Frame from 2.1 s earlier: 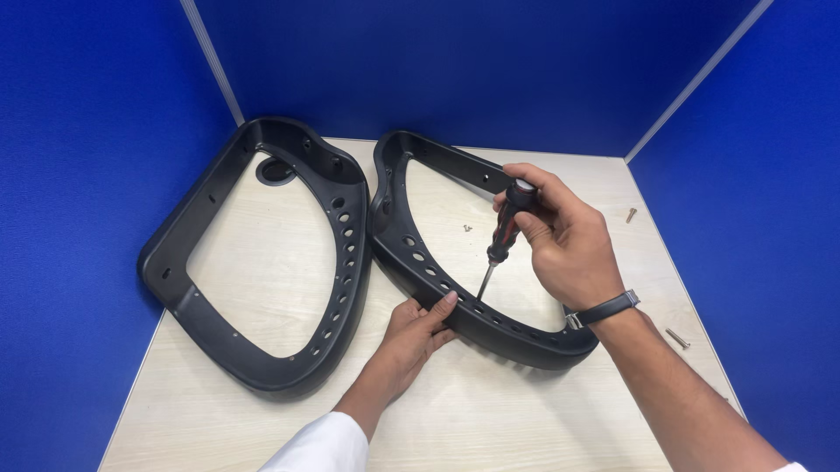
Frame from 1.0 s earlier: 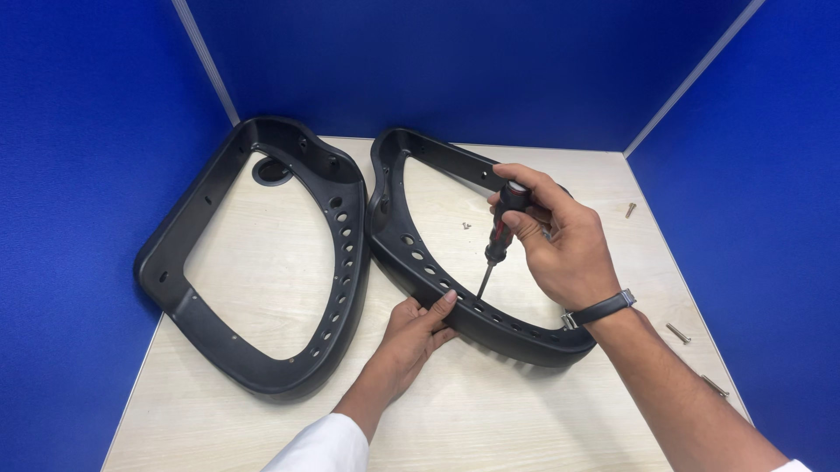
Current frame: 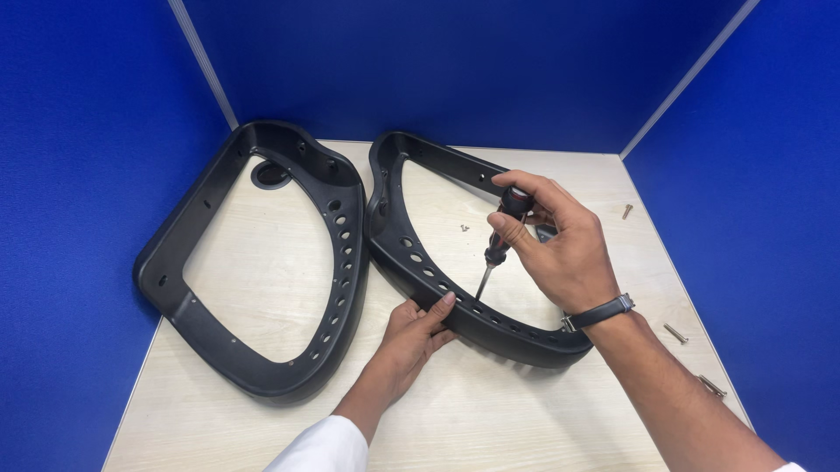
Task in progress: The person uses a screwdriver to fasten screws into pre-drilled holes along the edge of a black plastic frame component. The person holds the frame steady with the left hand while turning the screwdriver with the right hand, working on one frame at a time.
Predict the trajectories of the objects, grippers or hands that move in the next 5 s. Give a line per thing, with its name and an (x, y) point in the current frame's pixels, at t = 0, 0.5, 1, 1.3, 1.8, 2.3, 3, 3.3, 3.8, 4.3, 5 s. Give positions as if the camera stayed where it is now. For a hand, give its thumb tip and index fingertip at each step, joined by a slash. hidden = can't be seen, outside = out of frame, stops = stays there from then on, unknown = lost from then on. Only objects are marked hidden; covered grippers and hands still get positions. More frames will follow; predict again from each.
right hand: (491, 223)/(495, 187) (504, 221)/(494, 183) (503, 218)/(496, 173) (493, 222)/(496, 179) (499, 217)/(501, 174) (515, 216)/(510, 170) (511, 223)/(503, 174) (499, 226)/(505, 181) (501, 230)/(507, 173) (499, 230)/(498, 177) (513, 223)/(505, 174)

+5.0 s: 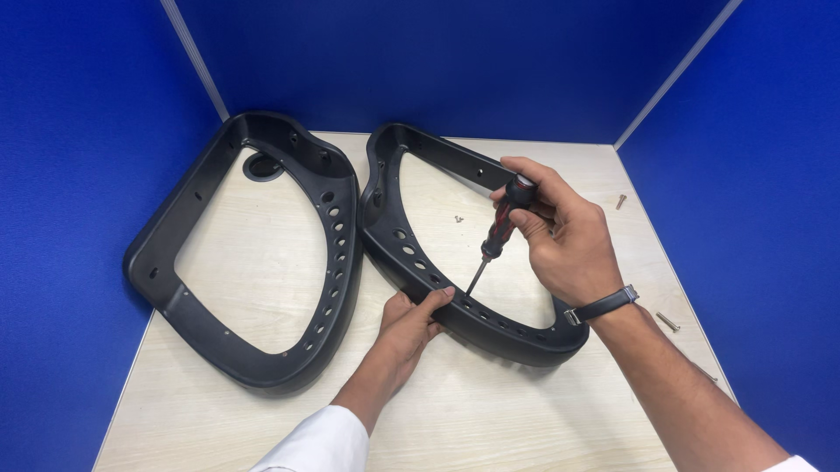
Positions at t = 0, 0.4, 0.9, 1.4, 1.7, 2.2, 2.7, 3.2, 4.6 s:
right hand: (513, 215)/(505, 165) (492, 222)/(497, 179) (493, 223)/(497, 182) (496, 221)/(495, 175) (498, 223)/(493, 172) (494, 222)/(497, 177) (486, 224)/(490, 181) (494, 221)/(496, 172) (491, 224)/(504, 179)

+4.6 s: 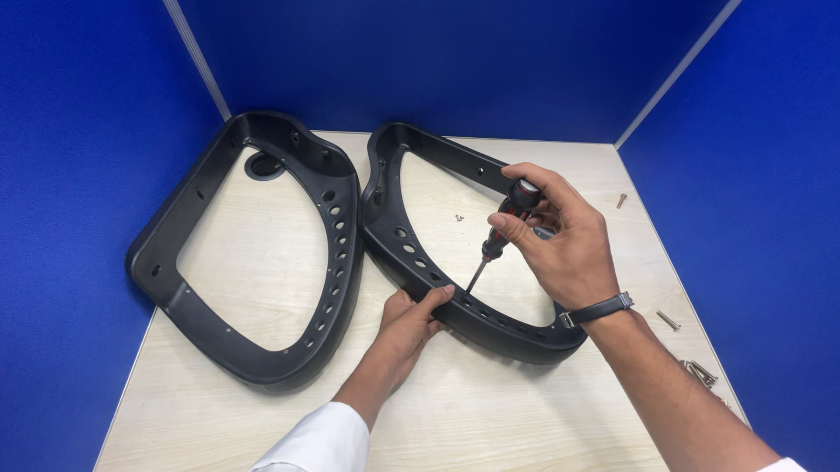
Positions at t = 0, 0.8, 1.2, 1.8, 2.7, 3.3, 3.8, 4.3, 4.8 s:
right hand: (492, 223)/(505, 178) (500, 221)/(497, 174) (497, 216)/(499, 179) (497, 214)/(498, 178) (499, 209)/(498, 165) (513, 216)/(507, 165) (514, 211)/(509, 162) (519, 219)/(512, 175) (518, 219)/(511, 173)

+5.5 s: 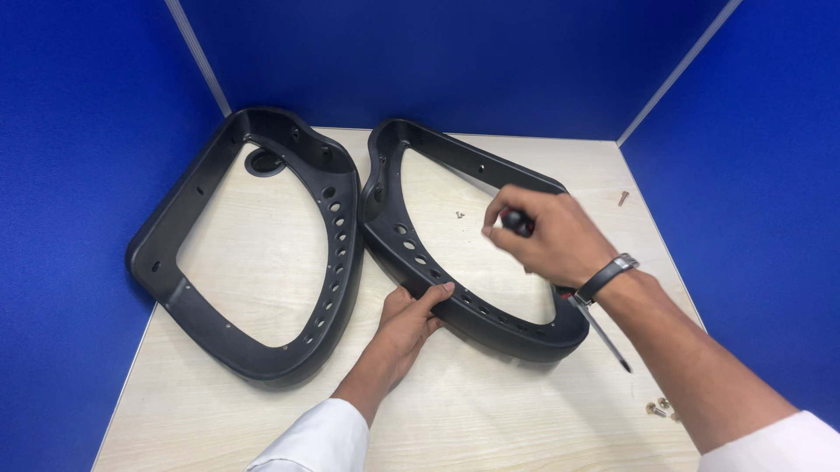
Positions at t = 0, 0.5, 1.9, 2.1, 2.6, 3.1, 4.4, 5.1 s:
black and red screwdriver: (567, 294) (491, 276) (476, 283) (478, 281) (479, 282) (482, 281) (481, 213) (475, 205)
tiny metal screw: (467, 290) (467, 290) hidden hidden hidden hidden (470, 216) (461, 213)
right hand: (491, 232)/(491, 229) (470, 291)/(467, 283) (469, 292)/(473, 290) (471, 290)/(473, 290) (470, 292)/(473, 291) (467, 291)/(469, 286) (474, 222)/(471, 219) (468, 216)/(472, 211)

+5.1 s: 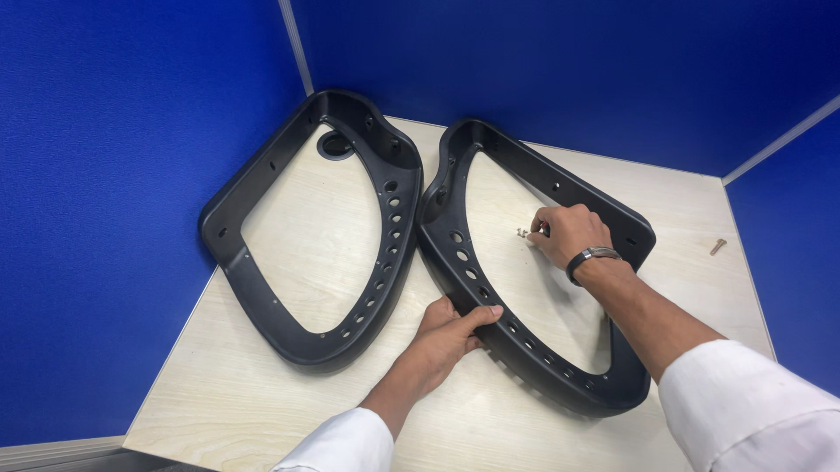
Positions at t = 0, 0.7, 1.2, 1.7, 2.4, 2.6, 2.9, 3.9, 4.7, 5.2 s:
black and red screwdriver: (543, 229) (603, 364) (603, 369) (608, 369) (730, 310) (716, 319) (704, 335) (699, 337) (685, 343) (678, 348)
black plastic armrest frame: (462, 279) (457, 282) (470, 291) (474, 299) stops
left hand: (502, 307)/(495, 307) (493, 311)/(490, 316) (493, 299)/(486, 302) (544, 355)/(526, 351) (555, 364)/(530, 385) (548, 363)/(521, 382) (550, 367)/(527, 387) (579, 429)/(567, 383) (578, 429)/(570, 378) (587, 436)/(565, 380)
right hand: (534, 239)/(538, 234) (570, 410)/(561, 367) (560, 401)/(563, 362) (564, 406)/(572, 357) (743, 272)/(750, 230) (731, 289)/(744, 245) (710, 311)/(725, 266) (695, 315)/(728, 269) (686, 340)/(709, 284) (685, 341)/(700, 291)

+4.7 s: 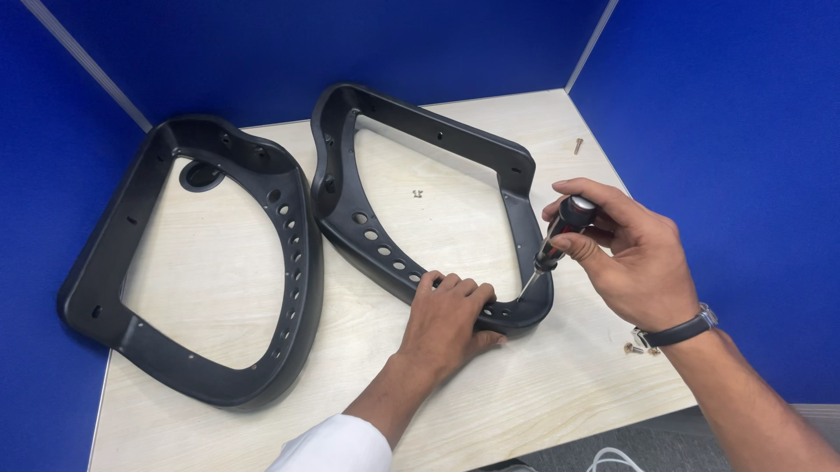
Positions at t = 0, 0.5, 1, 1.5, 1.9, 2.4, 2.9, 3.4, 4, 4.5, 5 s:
black and red screwdriver: (553, 246) (549, 252) (550, 248) (548, 243) (554, 243) (552, 246) (546, 250) (549, 240) (555, 228) (560, 224) (555, 230)
left hand: (506, 352)/(489, 310) (515, 355)/(486, 313) (512, 354)/(485, 313) (512, 351)/(486, 309) (514, 350)/(485, 309) (513, 350)/(485, 307) (515, 349)/(487, 307) (517, 333)/(485, 297) (516, 327)/(481, 292) stops
right hand: (553, 243)/(556, 188) (553, 244)/(550, 197) (553, 243)/(547, 202) (542, 234)/(545, 181) (560, 234)/(548, 187) (552, 238)/(549, 188) (535, 242)/(535, 200) (543, 225)/(543, 179) (556, 211)/(556, 168) (573, 209)/(568, 159) (552, 211)/(559, 171)

